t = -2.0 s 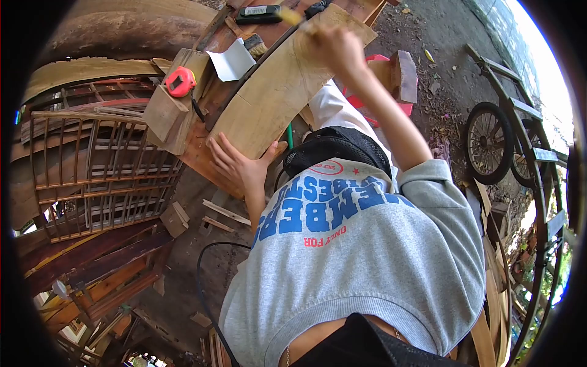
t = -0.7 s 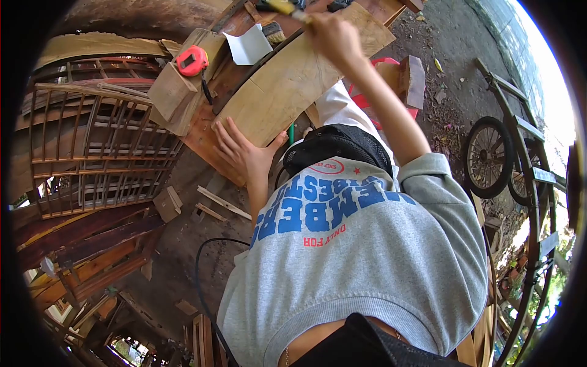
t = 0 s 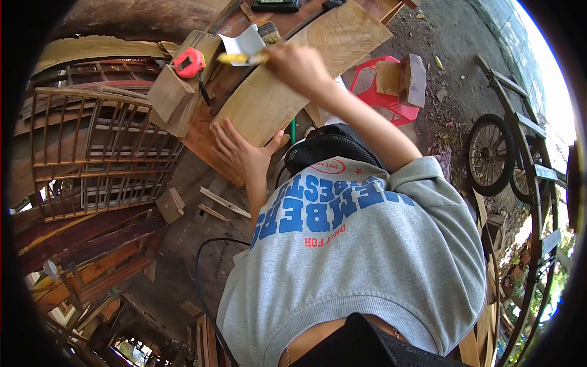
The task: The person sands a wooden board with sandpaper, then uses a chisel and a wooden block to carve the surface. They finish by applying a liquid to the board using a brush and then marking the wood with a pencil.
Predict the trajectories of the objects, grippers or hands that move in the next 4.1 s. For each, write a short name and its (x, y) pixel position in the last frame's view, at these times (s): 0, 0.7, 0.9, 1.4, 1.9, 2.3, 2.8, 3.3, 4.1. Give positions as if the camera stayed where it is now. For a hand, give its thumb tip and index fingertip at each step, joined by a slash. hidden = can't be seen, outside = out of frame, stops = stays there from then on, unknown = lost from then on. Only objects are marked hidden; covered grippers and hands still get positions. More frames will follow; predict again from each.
yellow-handled paintbrush: (255, 59) (326, 9) (339, 3) (321, 12) (310, 11) (318, 7) (314, 12) (317, 20) (390, 1)
right hand: (270, 60)/(273, 54) (322, 8)/(331, 10) (333, 1)/(345, 5) (316, 12)/(333, 15) (309, 15)/(320, 17) (311, 11)/(325, 13) (312, 10)/(328, 11) (315, 21)/(333, 21) (364, 9)/(379, 13)

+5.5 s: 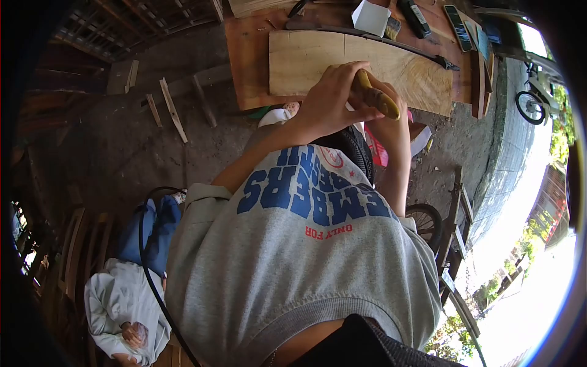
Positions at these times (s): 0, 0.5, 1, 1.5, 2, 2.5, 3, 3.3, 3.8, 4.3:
yellow-handled paintbrush: (373, 95) (235, 86) (390, 60) (396, 90) (304, 47) (401, 55) (393, 57) (366, 37) (391, 57) (312, 51)
left hand: (379, 117)/(366, 63) (273, 76)/(271, 69) (391, 72)/(380, 67) (389, 89)/(386, 79) (308, 58)/(297, 50) (400, 69)/(393, 63) (387, 68)/(376, 63) (361, 58)/(354, 55) (394, 69)/(387, 56) (310, 75)/(293, 56)
right hand: (361, 93)/(367, 75) (394, 93)/(401, 80) (400, 90)/(400, 83) (397, 89)/(399, 81) (397, 87)/(398, 81) stops

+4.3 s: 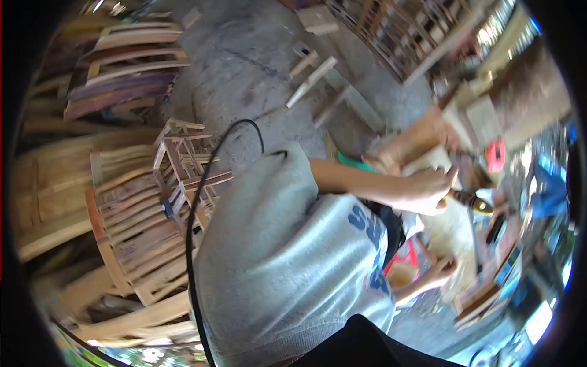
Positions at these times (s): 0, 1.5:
yellow-handled paintbrush: (457, 195) (463, 267)
left hand: (441, 202)/(448, 185) (452, 256)/(467, 247)

